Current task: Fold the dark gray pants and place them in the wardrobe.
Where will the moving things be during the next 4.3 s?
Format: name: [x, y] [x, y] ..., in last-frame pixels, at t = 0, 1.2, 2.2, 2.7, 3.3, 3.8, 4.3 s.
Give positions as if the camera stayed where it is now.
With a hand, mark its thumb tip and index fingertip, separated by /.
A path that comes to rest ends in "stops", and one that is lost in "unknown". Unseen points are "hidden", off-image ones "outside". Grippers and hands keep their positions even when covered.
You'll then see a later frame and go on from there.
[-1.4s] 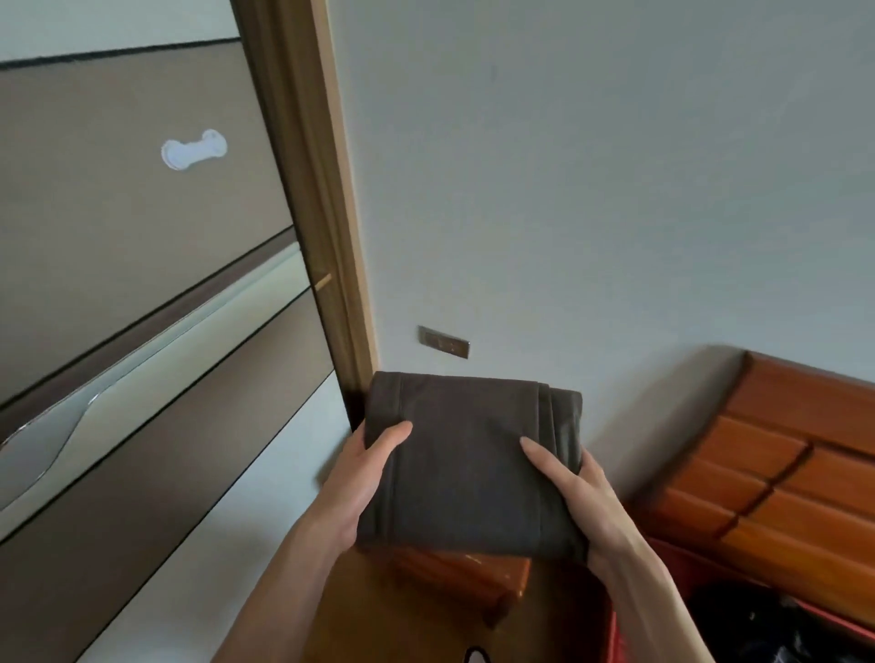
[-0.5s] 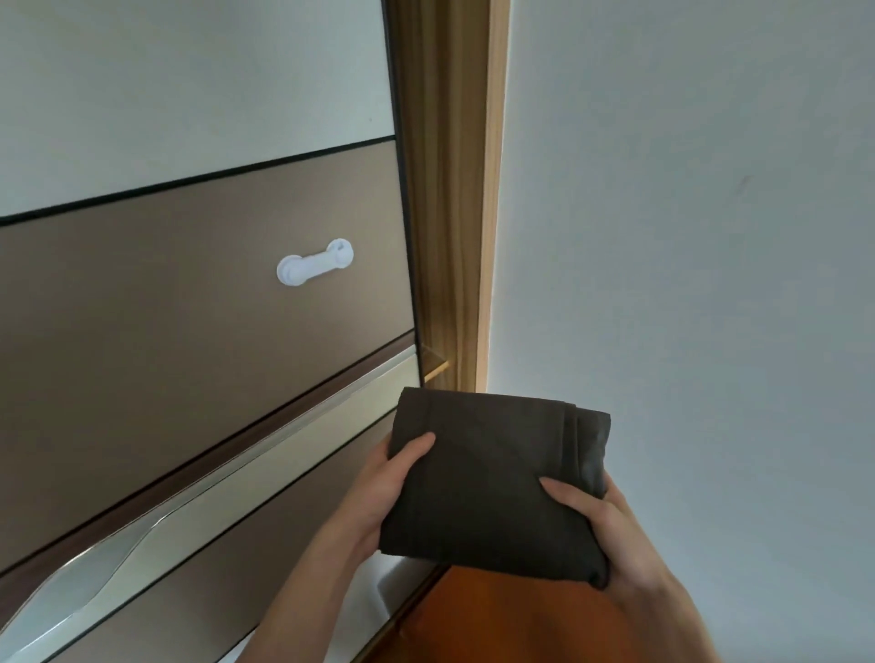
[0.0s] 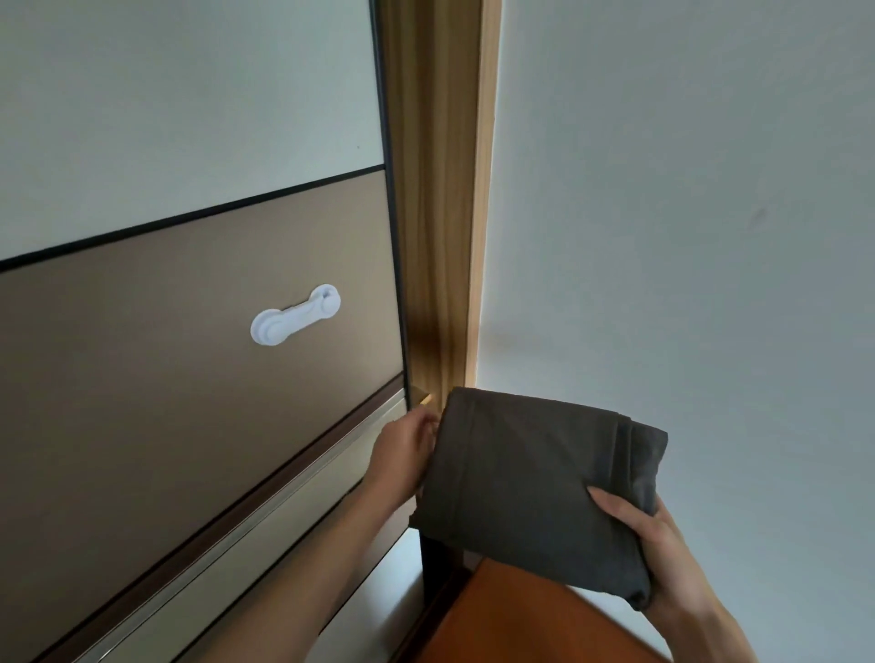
dark gray pants: [540, 489] [546, 475] [475, 514] [397, 534] [333, 562] [284, 591] [208, 610]
brown and white sliding wardrobe door: [212, 383] [101, 414] outside outside outside outside outside
left hand: [437, 426]/[442, 422] [360, 479]/[376, 444] [269, 536]/[271, 493] [203, 594]/[195, 545] outside/[86, 642] outside outside/[109, 649]
right hand: [588, 494]/[591, 461] [588, 469]/[588, 444] [515, 505]/[521, 466] [442, 516]/[447, 477] [378, 541]/[388, 491] [326, 568]/[341, 514] [249, 589]/[261, 533]

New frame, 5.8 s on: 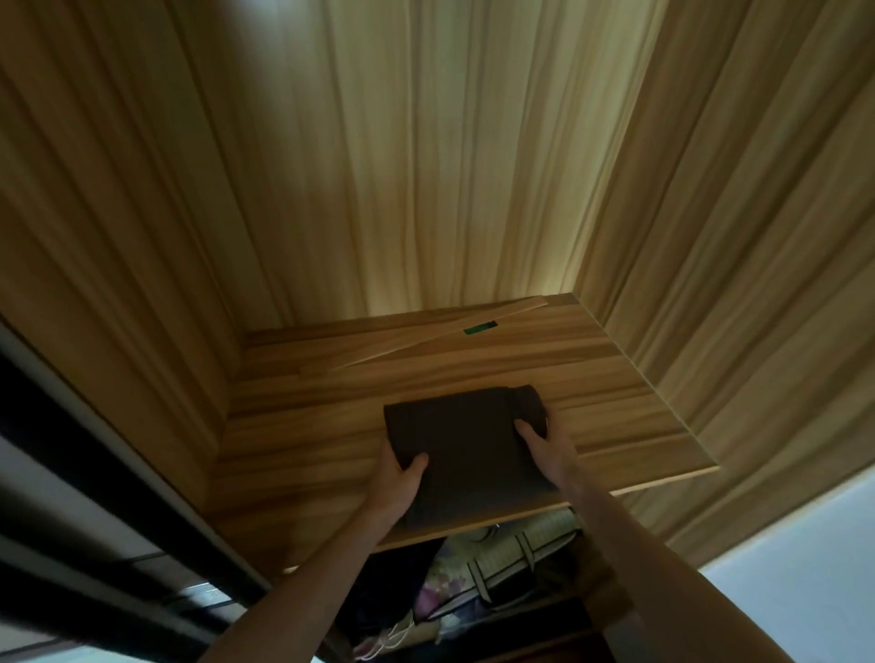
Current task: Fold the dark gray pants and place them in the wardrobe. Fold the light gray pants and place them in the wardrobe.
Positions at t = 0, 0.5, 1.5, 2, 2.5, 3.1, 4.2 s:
left hand: [424, 450]/[403, 424] [445, 457]/[425, 424] [424, 463]/[420, 413] [520, 629]/[534, 538] outside unknown
right hand: [517, 422]/[531, 410] [500, 449]/[517, 420] [535, 497]/[574, 447] outside unknown

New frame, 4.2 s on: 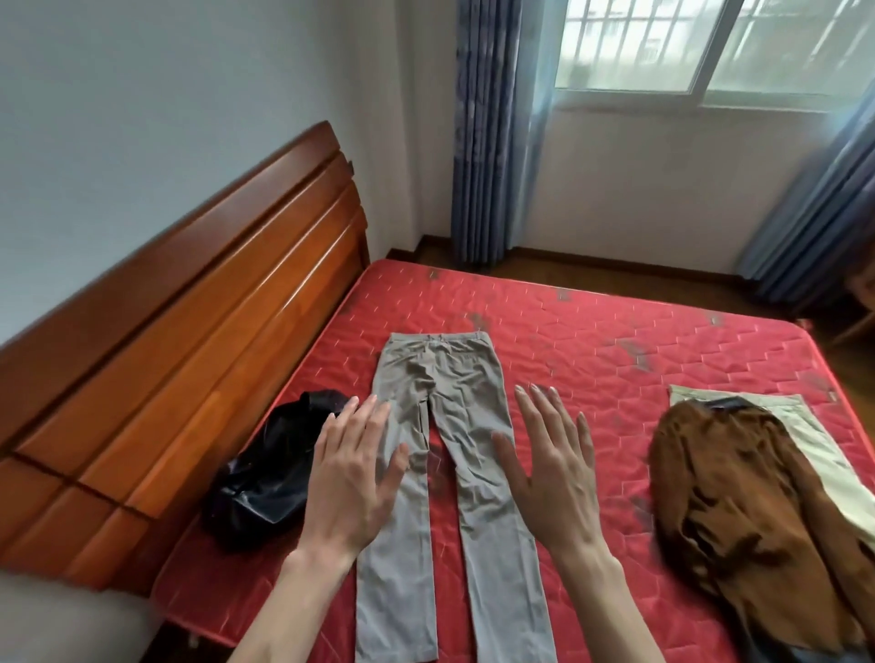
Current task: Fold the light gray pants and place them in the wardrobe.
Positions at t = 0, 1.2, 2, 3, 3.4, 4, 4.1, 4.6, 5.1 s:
light gray pants: [448, 458] [448, 458] [439, 416] [446, 468] [446, 462] [447, 445] [453, 437] [489, 411] [555, 413]
left hand: [404, 445]/[386, 405] [408, 339]/[402, 329] [392, 391]/[388, 384] [410, 441]/[410, 444] [401, 386]/[396, 395] [406, 381]/[402, 369] [414, 381]/[414, 369] [421, 360]/[431, 339] [439, 316]/[451, 315]
right hand: [501, 434]/[522, 388] [461, 330]/[472, 313] [481, 389]/[496, 379] [481, 443]/[494, 441] [489, 396]/[505, 399] [490, 385]/[491, 393] [486, 377]/[489, 385] [537, 343]/[533, 343] [725, 334]/[712, 330]

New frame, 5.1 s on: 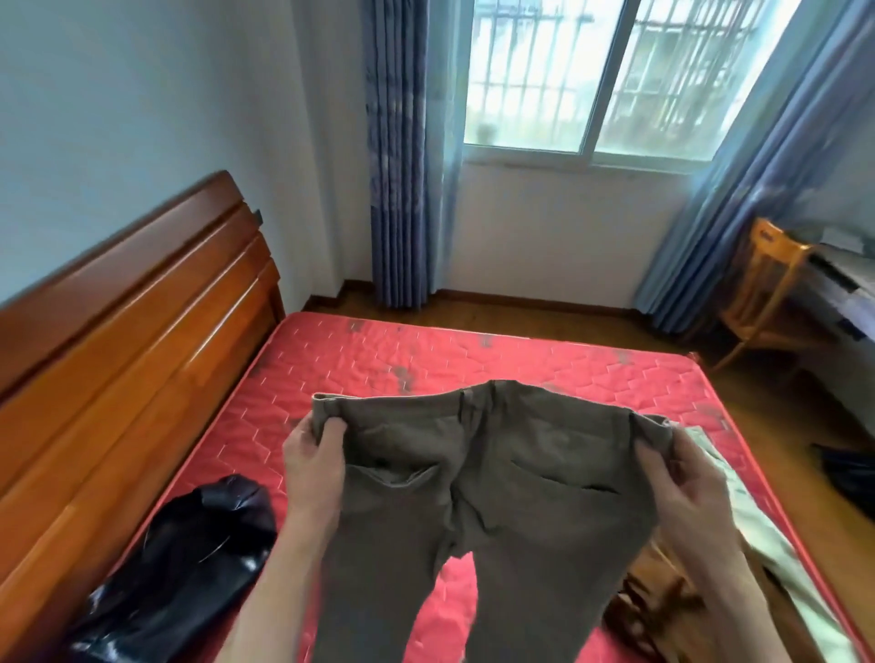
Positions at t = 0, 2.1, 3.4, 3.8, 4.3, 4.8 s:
light gray pants: [479, 513] [750, 562] [548, 412] [512, 328] [518, 189] [499, 417]
left hand: [337, 423]/[349, 427] [660, 348]/[655, 342] [508, 276]/[529, 236] [462, 214]/[474, 204] [497, 53]/[501, 29] [460, 409]/[472, 395]
right hand: [637, 439]/[624, 438] outside/[700, 337] [606, 316]/[607, 295] [555, 212]/[556, 203] [599, 45]/[603, 62] [532, 416]/[524, 398]

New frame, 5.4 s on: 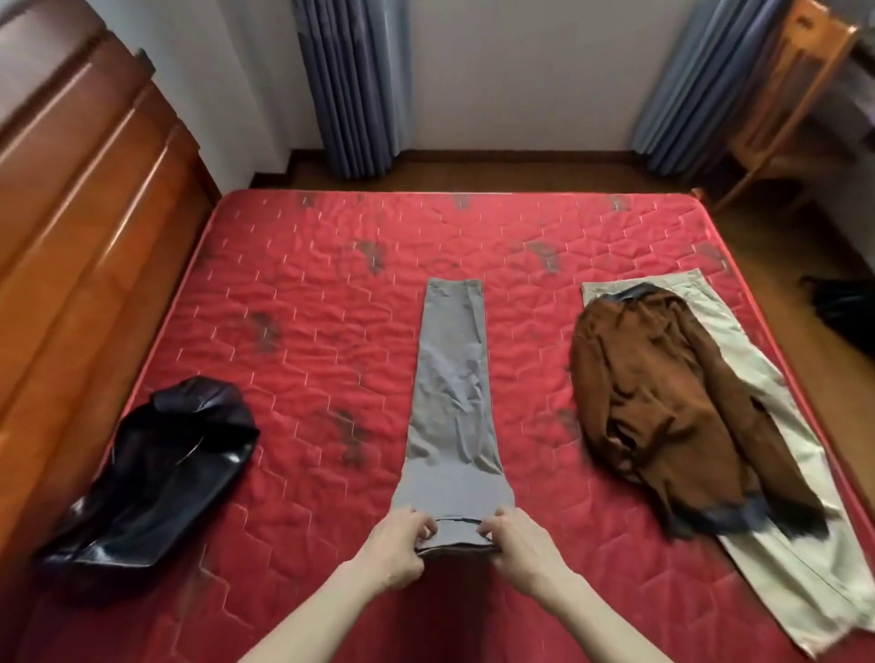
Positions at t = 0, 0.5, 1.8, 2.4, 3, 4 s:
light gray pants: [454, 417] [452, 443] [449, 493] [449, 503] [448, 510] [449, 466]
left hand: [405, 552]/[431, 530] [419, 599]/[432, 599] [411, 602]/[425, 562] [422, 627]/[438, 587] [381, 609]/[418, 603] [409, 531]/[410, 541]
right hand: [491, 541]/[475, 526] [480, 623]/[479, 609] [469, 588]/[469, 545] [462, 611]/[458, 571] [491, 615]/[458, 604] [475, 553]/[480, 565]

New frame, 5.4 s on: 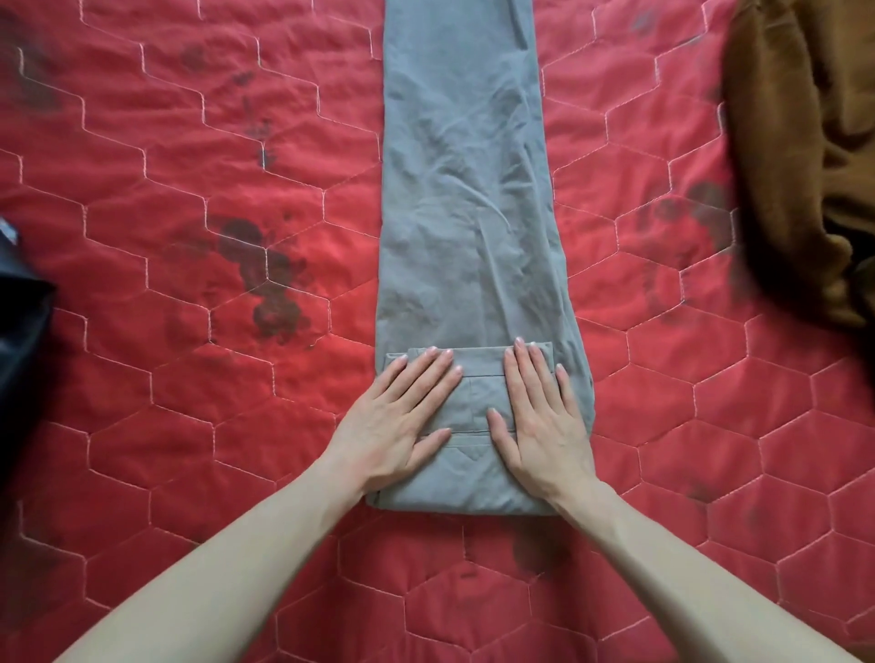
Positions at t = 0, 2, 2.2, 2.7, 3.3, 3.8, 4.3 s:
light gray pants: [476, 287] [484, 249] [473, 243] [473, 222] [471, 223] [472, 211] [480, 244]
left hand: [447, 426]/[452, 365] [392, 364]/[400, 342] [400, 350]/[389, 362] [441, 333]/[434, 279] [416, 347]/[453, 294] [371, 347]/[426, 285] [402, 368]/[428, 299]
right hand: [494, 408]/[514, 353] [583, 363]/[593, 328] [577, 295]/[577, 284] [563, 295]/[579, 255] [554, 306]/[548, 261] [581, 298]/[533, 279] [562, 315]/[534, 286]

